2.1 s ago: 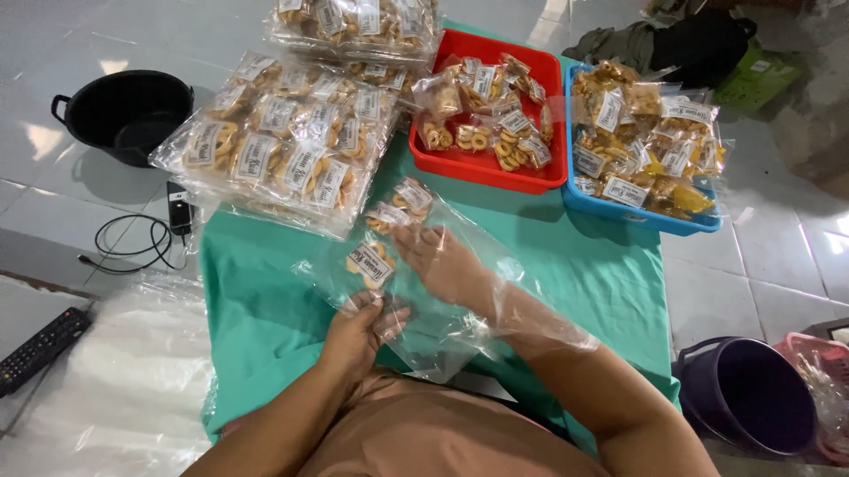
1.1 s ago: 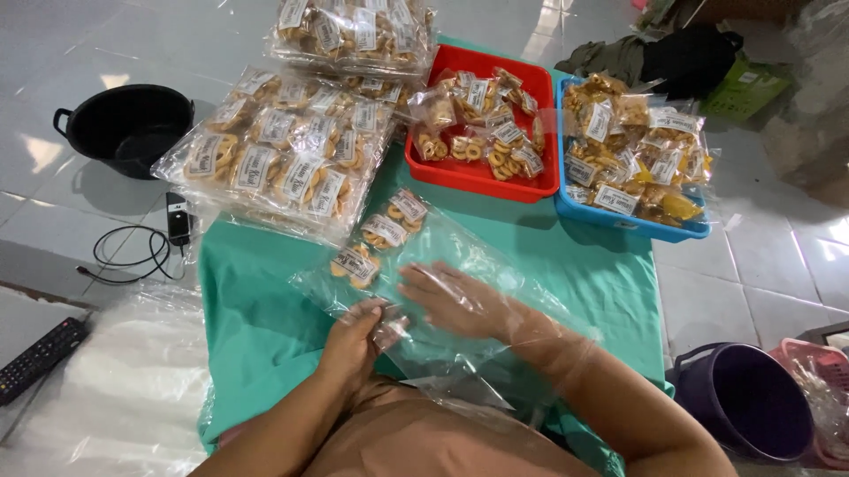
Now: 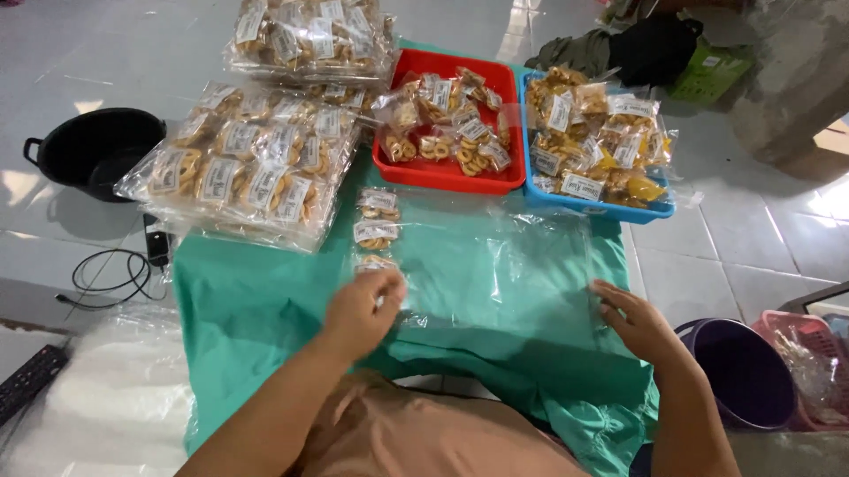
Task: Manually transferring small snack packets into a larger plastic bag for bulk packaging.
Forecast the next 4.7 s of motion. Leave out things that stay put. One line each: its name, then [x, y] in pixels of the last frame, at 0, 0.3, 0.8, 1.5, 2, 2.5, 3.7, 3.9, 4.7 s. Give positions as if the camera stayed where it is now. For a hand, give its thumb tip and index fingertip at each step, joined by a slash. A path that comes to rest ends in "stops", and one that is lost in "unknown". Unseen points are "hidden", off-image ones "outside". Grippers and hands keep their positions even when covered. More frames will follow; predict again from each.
small labelled ring snack packet: [483, 155] [483, 155] [483, 155] [480, 149] [467, 159] [422, 267] [588, 268] [564, 285] [505, 279]
left hand: [407, 296]/[407, 285] [398, 288]/[388, 253] [395, 281]/[390, 245] [395, 282]/[392, 244] [391, 271]/[383, 227] [420, 274]/[420, 254] [394, 304]/[387, 268] stops
right hand: [600, 308]/[589, 287] [592, 305]/[588, 288] [571, 224]/[561, 210] [481, 166]/[491, 161] [478, 222]/[480, 181] [468, 323]/[459, 287] [600, 270]/[594, 262] [577, 274]/[570, 268] [520, 271]/[512, 258]

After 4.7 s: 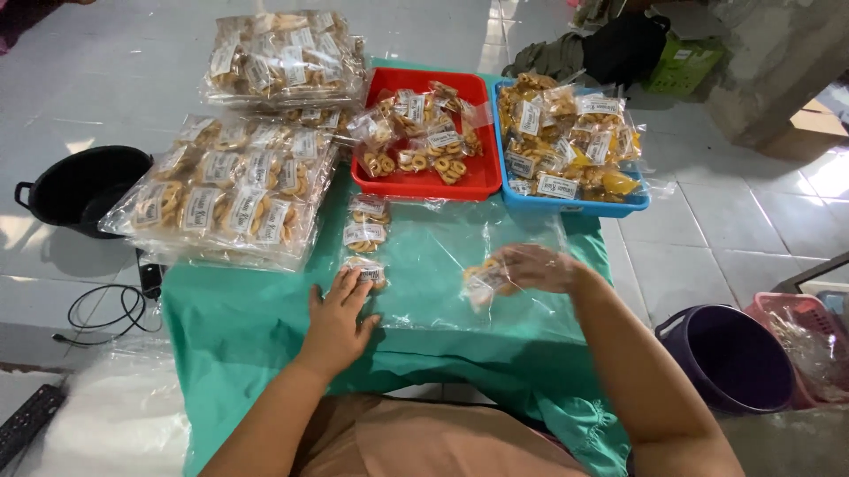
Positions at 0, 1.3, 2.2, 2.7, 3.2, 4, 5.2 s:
large clear plastic bag: [451, 265] [463, 290] [465, 294] [464, 301] [463, 311] [464, 320] [474, 326]
small labelled ring snack packet: [486, 281] hidden [373, 303] [364, 303] hidden hidden hidden
left hand: [379, 315]/[373, 282] [424, 306]/[432, 294] [354, 287]/[344, 263] [353, 287]/[345, 264] [358, 293]/[351, 269] [373, 301]/[356, 266] [379, 306]/[381, 277]
right hand: [503, 272]/[494, 260] [403, 293]/[392, 272] [391, 307]/[376, 282] [370, 309]/[353, 293] [382, 318]/[373, 309] [393, 325]/[371, 299] [400, 322]/[398, 279]

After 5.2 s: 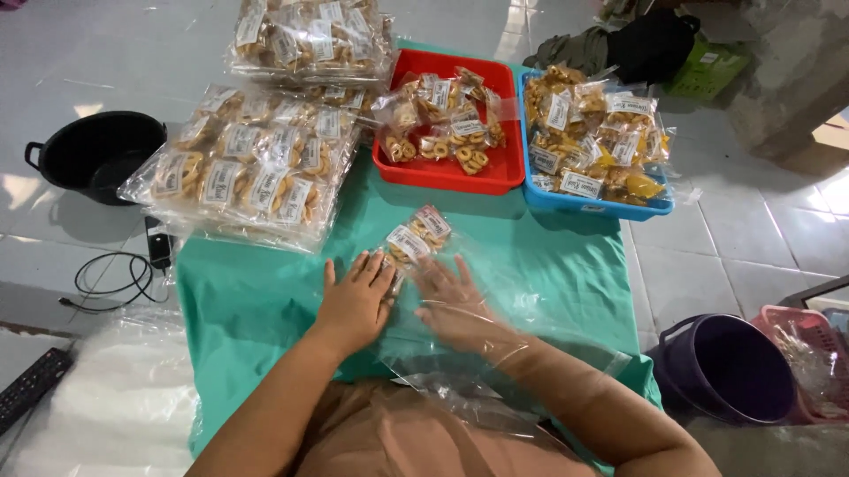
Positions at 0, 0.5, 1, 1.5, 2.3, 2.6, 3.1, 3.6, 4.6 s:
large clear plastic bag: [484, 325] [479, 317] [455, 260] [456, 265] [451, 262] [458, 263] [449, 261] stops
small labelled ring snack packet: [466, 130] [466, 130] [466, 130] [466, 130] [466, 130] [466, 130] [466, 130] [469, 135] [461, 215]
left hand: [389, 298]/[393, 268] [410, 297]/[405, 261] [394, 263]/[373, 235] [430, 279]/[409, 242] [436, 285]/[414, 243] [436, 284]/[413, 243] [434, 287]/[411, 245] [435, 290]/[412, 245] [412, 259]/[400, 220]
right hand: [409, 315]/[410, 272] [432, 317]/[422, 273] [525, 283]/[518, 256] [548, 249]/[554, 213] [487, 275]/[485, 245] [531, 267]/[534, 244] [473, 185]/[483, 192] [446, 158]/[447, 137] [463, 261]/[451, 215]

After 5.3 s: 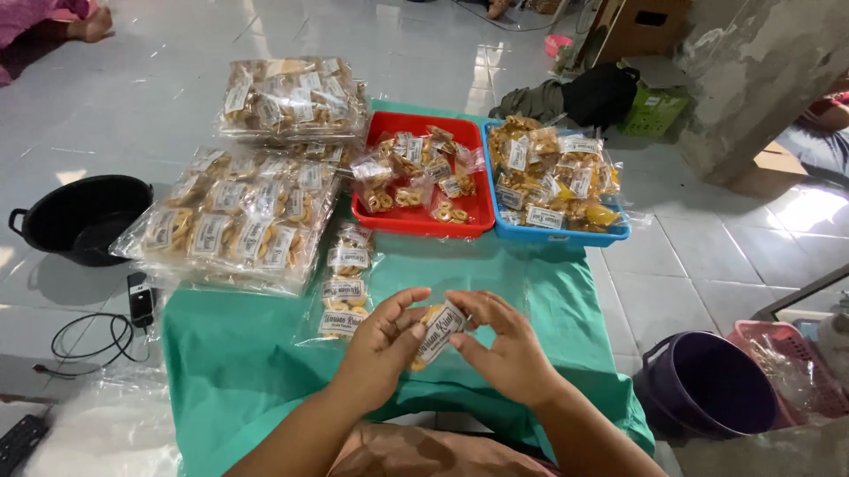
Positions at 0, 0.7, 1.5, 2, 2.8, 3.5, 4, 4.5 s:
large clear plastic bag: [424, 285] [424, 285] [424, 285] [432, 304] [428, 301] stops
small labelled ring snack packet: [436, 333] [422, 320] [568, 264] [576, 311] [531, 294] [512, 310] [483, 301] [438, 274]
left hand: [421, 325]/[427, 293] [424, 324]/[420, 315] [476, 343]/[468, 310] [463, 342]/[466, 317] [469, 355]/[470, 321] [476, 362]/[472, 315] [483, 372]/[480, 317] [481, 377]/[487, 326]
right hand: [452, 333]/[449, 296] [430, 348]/[423, 307] [577, 275]/[582, 255] [582, 308]/[580, 297] [547, 293]/[546, 283] [531, 299]/[523, 289] [510, 302]/[492, 290] [461, 284]/[455, 257]

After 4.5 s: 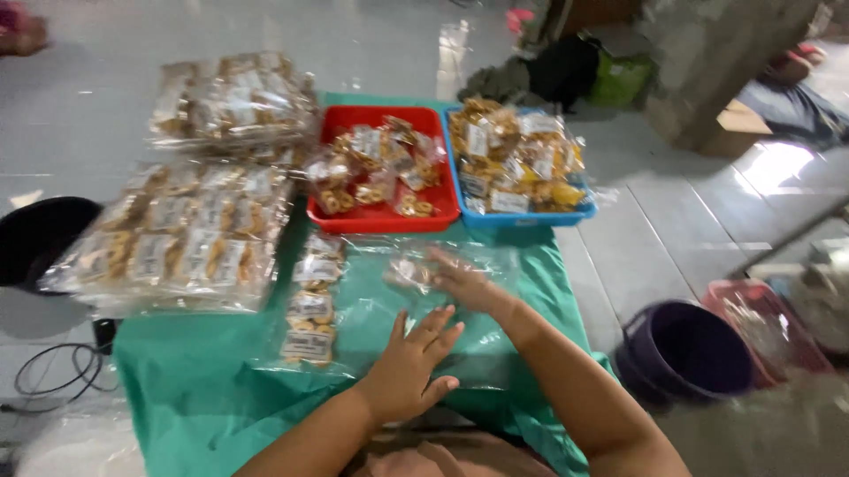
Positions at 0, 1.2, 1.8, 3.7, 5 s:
small labelled ring snack packet: [410, 273] [379, 261] [364, 255] stops
small labelled ring snack packet: [413, 204] [413, 204] [413, 204] [428, 190] [411, 334]
left hand: [457, 377]/[460, 323] [418, 367]/[414, 326] [420, 365]/[416, 324] [403, 333]/[394, 292] [403, 317]/[416, 319]
right hand: [434, 281]/[427, 253] [410, 297]/[390, 270] [451, 301]/[432, 275] [437, 187]/[427, 180] [447, 321]/[447, 315]

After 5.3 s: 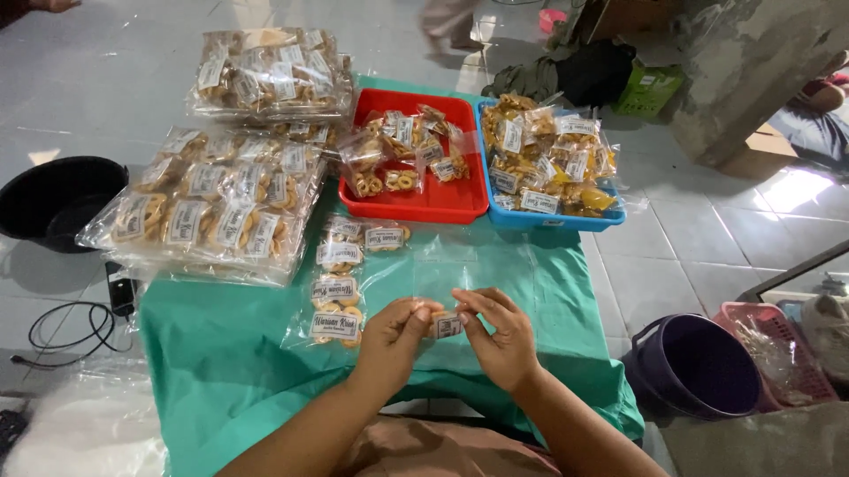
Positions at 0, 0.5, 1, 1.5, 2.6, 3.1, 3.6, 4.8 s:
small labelled ring snack packet: [440, 321] [444, 325] [435, 313] [577, 265] [468, 285] [415, 266] [401, 274] [377, 268]
left hand: [423, 310]/[441, 311] [433, 326]/[414, 281] [423, 304]/[420, 298] [434, 325]/[432, 305] [468, 375]/[472, 339] [474, 405]/[489, 362] [384, 325]/[378, 296] [382, 330]/[381, 307]
right hand: [463, 314]/[453, 293] [469, 312]/[462, 313] [444, 333]/[439, 296] [574, 273]/[588, 257] [499, 277]/[486, 269] [432, 275]/[431, 257] [436, 298]/[416, 289] [543, 247]/[529, 232]

